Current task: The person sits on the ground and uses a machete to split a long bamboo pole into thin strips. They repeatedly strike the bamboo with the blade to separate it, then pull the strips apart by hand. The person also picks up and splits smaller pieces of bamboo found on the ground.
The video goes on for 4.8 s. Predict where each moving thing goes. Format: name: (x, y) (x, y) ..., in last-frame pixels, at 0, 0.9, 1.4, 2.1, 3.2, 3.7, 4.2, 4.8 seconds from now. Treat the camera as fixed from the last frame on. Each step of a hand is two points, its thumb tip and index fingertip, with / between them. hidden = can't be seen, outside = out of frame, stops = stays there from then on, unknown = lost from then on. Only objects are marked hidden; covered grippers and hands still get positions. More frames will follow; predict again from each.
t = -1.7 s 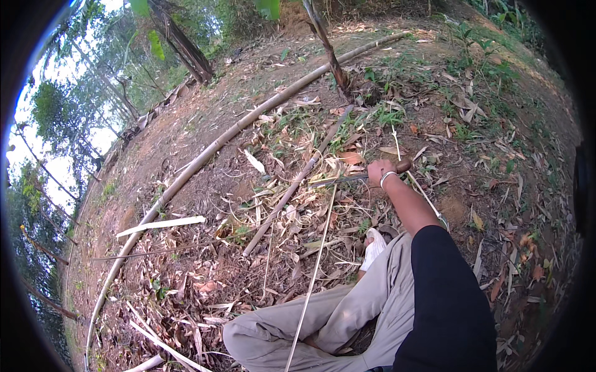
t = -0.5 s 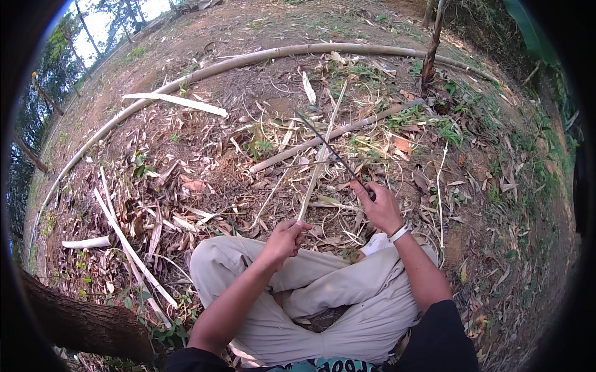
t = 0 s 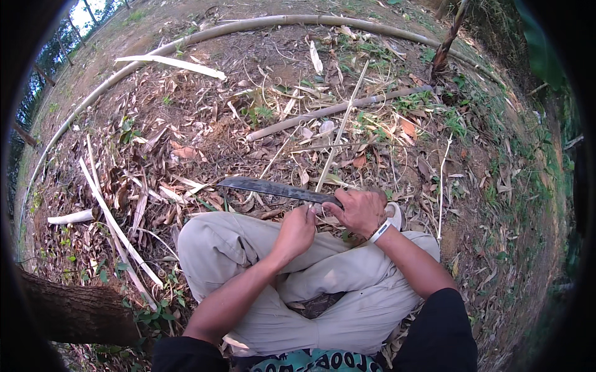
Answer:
machete with dark blade and wooden handle: (300, 194) (306, 181) (350, 158) (324, 184) (443, 155) (385, 128) (289, 199) (314, 170)
long thin pale bamboo strip: (339, 138) (332, 153) (315, 183) (302, 187) (289, 161) (334, 114) (330, 146) (327, 151)
left hand: (313, 208)/(311, 220) (294, 227)/(286, 241) (254, 284)/(246, 295) (236, 307)/(232, 307) (191, 347)/(189, 350) (290, 186)/(298, 199) (306, 193)/(312, 206) (312, 199)/(317, 207)
right hand: (325, 207)/(344, 203) (339, 187)/(354, 188) (360, 176)/(373, 177) (350, 192)/(361, 185) (449, 152)/(450, 164) (399, 153)/(398, 167) (322, 211)/(339, 206) (340, 192)/(353, 195)

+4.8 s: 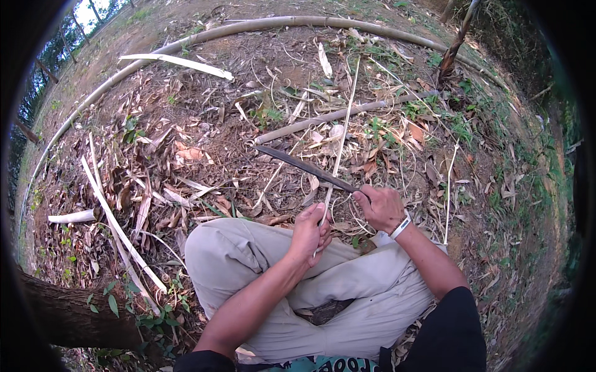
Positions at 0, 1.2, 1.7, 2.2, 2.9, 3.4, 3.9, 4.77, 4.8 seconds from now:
machete with dark blade and wooden handle: (324, 176) (331, 162) (304, 212) (336, 160) (351, 152) (347, 165) (354, 167) (454, 151) (454, 150)
long thin pale bamboo strip: (339, 156) (339, 164) (333, 178) (327, 205) (325, 209) (320, 211) (314, 200) (309, 192) (312, 188)
left hand: (322, 205)/(328, 214) (318, 212)/(324, 225) (301, 239)/(308, 257) (284, 284)/(292, 302) (274, 312)/(283, 322) (285, 285)/(294, 291) (238, 334)/(232, 336) (225, 357)/(222, 364) (233, 346)/(233, 351)
right hand: (351, 198)/(363, 201) (356, 181)/(367, 187) (347, 196)/(359, 195) (358, 183)/(367, 184) (370, 169)/(378, 173) (362, 177)/(372, 179) (367, 182)/(378, 181) (451, 159)/(442, 171) (450, 158)/(441, 169)

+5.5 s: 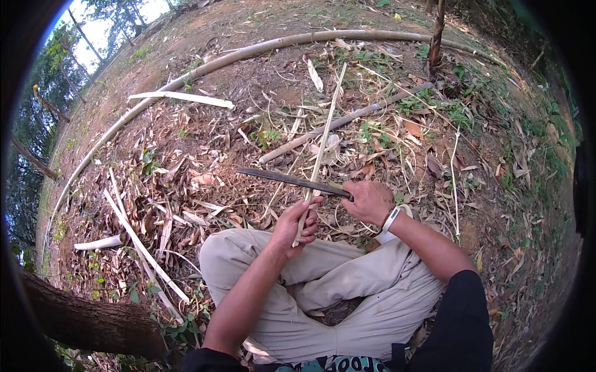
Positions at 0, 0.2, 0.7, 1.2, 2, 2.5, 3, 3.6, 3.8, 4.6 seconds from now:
machete with dark blade and wooden handle: (313, 186) (299, 198) (318, 177) (300, 219) (332, 172) (301, 205) (374, 143) (360, 147) (370, 145) (376, 142)
long thin pale bamboo strip: (320, 154) (322, 158) (323, 159) (323, 160) (325, 177) (314, 191) (311, 211) (330, 178) (350, 175) (343, 188)
left hand: (309, 206)/(318, 200) (311, 213)/(320, 208) (332, 227)/(312, 229) (323, 233)/(309, 230) (306, 250)/(300, 271) (285, 285)/(286, 307) (265, 312)/(278, 322) (317, 313)/(259, 291) (366, 302)/(367, 258) (325, 227)/(318, 214)
right hand: (345, 199)/(349, 192) (339, 208)/(341, 201) (350, 197)/(351, 192) (350, 209)/(348, 205) (364, 187)/(361, 184) (351, 199)/(348, 196) (395, 170)/(393, 164) (362, 177)/(371, 180) (368, 173)/(376, 178) (376, 166)/(382, 175)

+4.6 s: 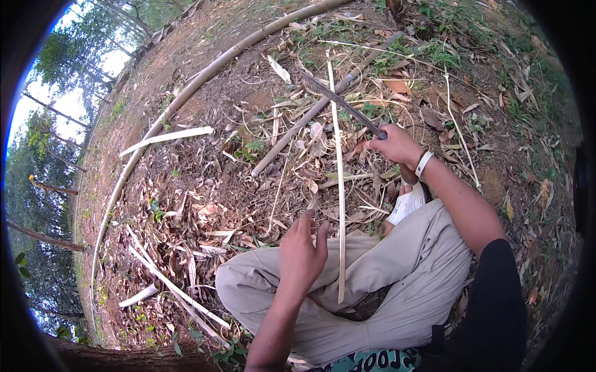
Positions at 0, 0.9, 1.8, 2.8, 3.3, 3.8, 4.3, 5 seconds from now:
machete with dark blade and wooden handle: (359, 117) (348, 116) (337, 142) (293, 242) (305, 235) (341, 139) (343, 129) (336, 195)
long thin pale bamboo strip: (340, 177) (323, 183) (329, 197) (308, 168) (306, 168) (308, 173) (314, 167) (313, 197)
left hand: (328, 227)/(318, 215) (319, 209)/(332, 211) (320, 258)/(338, 258) (308, 238)/(310, 244) (308, 236)/(313, 243) (308, 241)/(313, 251) (304, 247)/(310, 258) (289, 324)/(295, 335)
right hand: (368, 143)/(378, 149) (369, 129)/(382, 150) (360, 145)/(375, 156) (324, 242)/(345, 230) (335, 232)/(353, 217) (363, 153)/(381, 153) (365, 139)/(380, 138) (364, 178)/(379, 165)

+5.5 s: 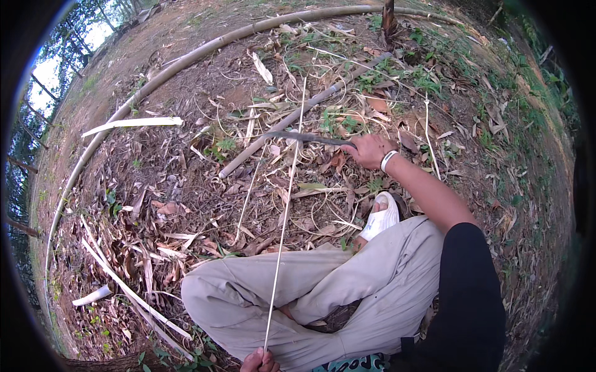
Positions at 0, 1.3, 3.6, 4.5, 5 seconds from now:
machete with dark blade and wooden handle: (326, 140) hidden hidden hidden (307, 163)
long thin pale bamboo strip: (285, 216) hidden hidden hidden (281, 191)
left hand: (259, 351)/(265, 361) (321, 201)/(330, 204) unknown
right hand: (347, 149)/(358, 149) (309, 172)/(318, 168) (323, 157)/(331, 163) (323, 157)/(331, 169) (321, 176)/(336, 186)

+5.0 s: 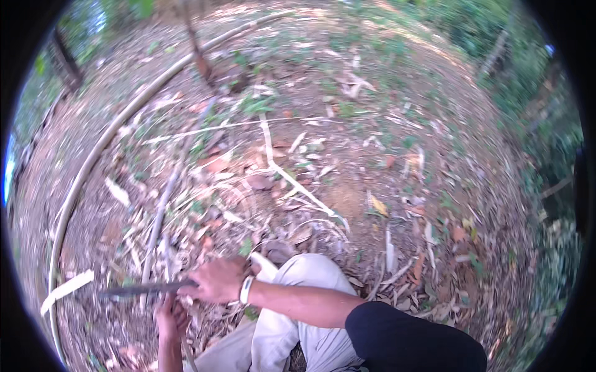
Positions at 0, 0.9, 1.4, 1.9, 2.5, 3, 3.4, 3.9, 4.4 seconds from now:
machete with dark blade and wooden handle: (170, 287) (168, 270) (167, 278) (174, 268) (166, 287) (166, 295) (175, 311) (163, 240) (174, 306)
long thin pale bamboo strip: (174, 312) (188, 345) (191, 350) (196, 353) (195, 350) (197, 354) stops
left hand: (169, 292)/(178, 293) (183, 317)/(188, 325) (185, 323)/(190, 331) (188, 328)/(193, 335) (175, 310)/(184, 314) (180, 317)/(189, 324) (180, 323)/(190, 330) (186, 328)/(196, 338) (182, 326)/(190, 337)
right hand: (183, 293)/(205, 284) (190, 282)/(212, 273) (190, 288)/(209, 278) (192, 278)/(213, 267) (188, 293)/(202, 280) (189, 300)/(210, 287) (192, 299)/(204, 284) (190, 259)/(207, 256) (193, 302)/(208, 287)

